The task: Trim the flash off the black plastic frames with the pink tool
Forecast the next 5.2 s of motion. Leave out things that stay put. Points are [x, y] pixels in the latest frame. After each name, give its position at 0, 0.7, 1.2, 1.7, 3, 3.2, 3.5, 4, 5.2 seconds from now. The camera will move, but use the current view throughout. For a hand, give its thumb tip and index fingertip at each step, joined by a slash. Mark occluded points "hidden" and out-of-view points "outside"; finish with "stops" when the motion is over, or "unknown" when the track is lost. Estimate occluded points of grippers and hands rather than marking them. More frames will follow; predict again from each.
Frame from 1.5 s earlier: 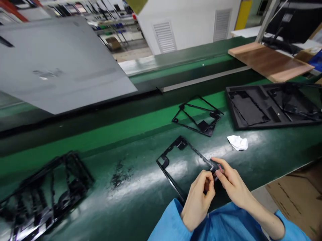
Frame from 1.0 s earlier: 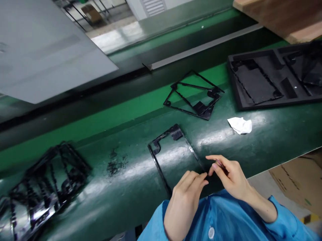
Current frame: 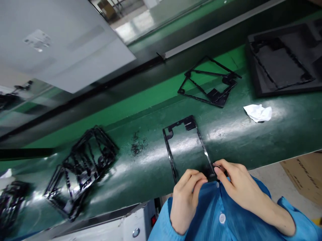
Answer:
black plastic frame: [188, 151] [193, 143] [192, 147] [194, 145] [194, 148] stops
left hand: [201, 177]/[206, 181] [201, 176]/[204, 182] [190, 174]/[193, 176] [144, 146]/[142, 145] [219, 173]/[219, 178] [219, 170]/[219, 178] [221, 171]/[219, 180] stops
right hand: [215, 167]/[212, 170] [214, 161]/[218, 167] [216, 158]/[216, 165] [218, 155]/[216, 162] [223, 158]/[214, 157] stops

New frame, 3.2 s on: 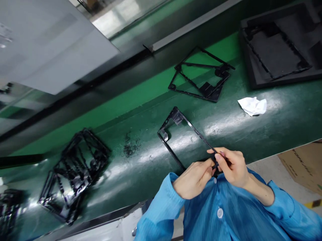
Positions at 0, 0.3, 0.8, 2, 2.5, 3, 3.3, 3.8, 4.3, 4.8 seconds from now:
black plastic frame: [187, 146] [186, 146] [186, 147] [186, 146] [187, 137] [186, 136] [186, 137] [187, 135] [187, 136] [188, 138]
left hand: [214, 167]/[214, 175] [216, 167]/[214, 177] [216, 169]/[212, 177] [214, 169]/[214, 178] [209, 169]/[213, 168] [203, 166]/[205, 170] [203, 168]/[205, 173] [197, 170]/[200, 173] [205, 164]/[210, 163] [211, 166]/[210, 174]

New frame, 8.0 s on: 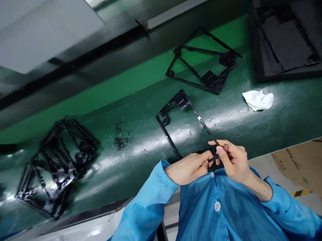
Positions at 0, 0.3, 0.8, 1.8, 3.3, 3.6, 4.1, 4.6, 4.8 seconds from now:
black plastic frame: [188, 132] [188, 132] [187, 133] [188, 132] [187, 134] [187, 134] [185, 126] [187, 124] [188, 125]
small pink trimming tool: [226, 147] [226, 147] [226, 147] [225, 147] [225, 147] [225, 146] [233, 144] stops
left hand: [210, 165]/[209, 168] [211, 165]/[209, 168] [211, 163]/[211, 169] [210, 164]/[213, 168] [210, 165]/[212, 169] [211, 165]/[212, 169] [208, 165]/[207, 161] [206, 163]/[209, 164] [204, 166]/[208, 168]

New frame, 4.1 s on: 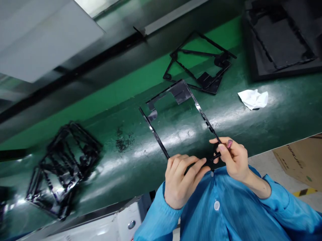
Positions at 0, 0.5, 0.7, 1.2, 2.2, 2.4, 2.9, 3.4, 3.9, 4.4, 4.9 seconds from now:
black plastic frame: [182, 127] [184, 124] [184, 126] [184, 126] [184, 125] [178, 131] [180, 129] [185, 132] [189, 131] stops
left hand: [205, 164]/[204, 160] [203, 162]/[206, 163] [201, 165]/[205, 167] [198, 165]/[201, 169] [186, 174]/[191, 176] [202, 180]/[209, 182] [192, 166]/[196, 168] [201, 165]/[204, 165] [200, 162]/[203, 171] [201, 164]/[203, 172] [201, 163]/[201, 173]

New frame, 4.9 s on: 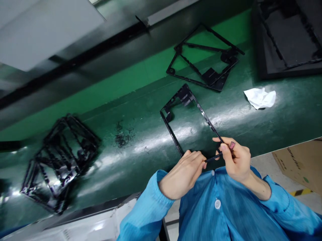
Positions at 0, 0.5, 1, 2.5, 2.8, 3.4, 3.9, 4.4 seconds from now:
black plastic frame: [192, 129] [189, 129] [191, 129] [192, 128] [192, 130] [187, 123] [191, 120] [188, 120]
small pink trimming tool: [232, 145] [231, 146] [232, 146] [231, 147] [228, 143] [224, 148] [225, 151] [225, 150]
left hand: [203, 162]/[203, 172] [204, 163]/[203, 172] [201, 163]/[203, 172] [200, 162]/[201, 172] [202, 162]/[203, 172] [197, 163]/[201, 160] [202, 162]/[204, 165] [196, 162]/[200, 167]
right hand: [221, 145]/[213, 139] [221, 146]/[213, 140] [221, 146]/[213, 140] [220, 146]/[213, 140] [216, 148]/[209, 143] [215, 154]/[209, 162] stops

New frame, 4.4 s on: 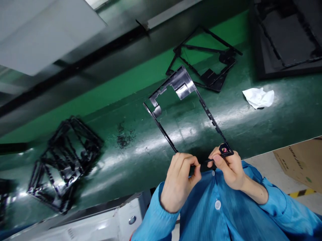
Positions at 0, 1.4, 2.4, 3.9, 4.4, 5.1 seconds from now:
left hand: [196, 162]/[199, 166] [202, 163]/[203, 165] [201, 165]/[201, 162] [193, 165]/[201, 170] [194, 168]/[203, 174] [186, 175]/[190, 171]

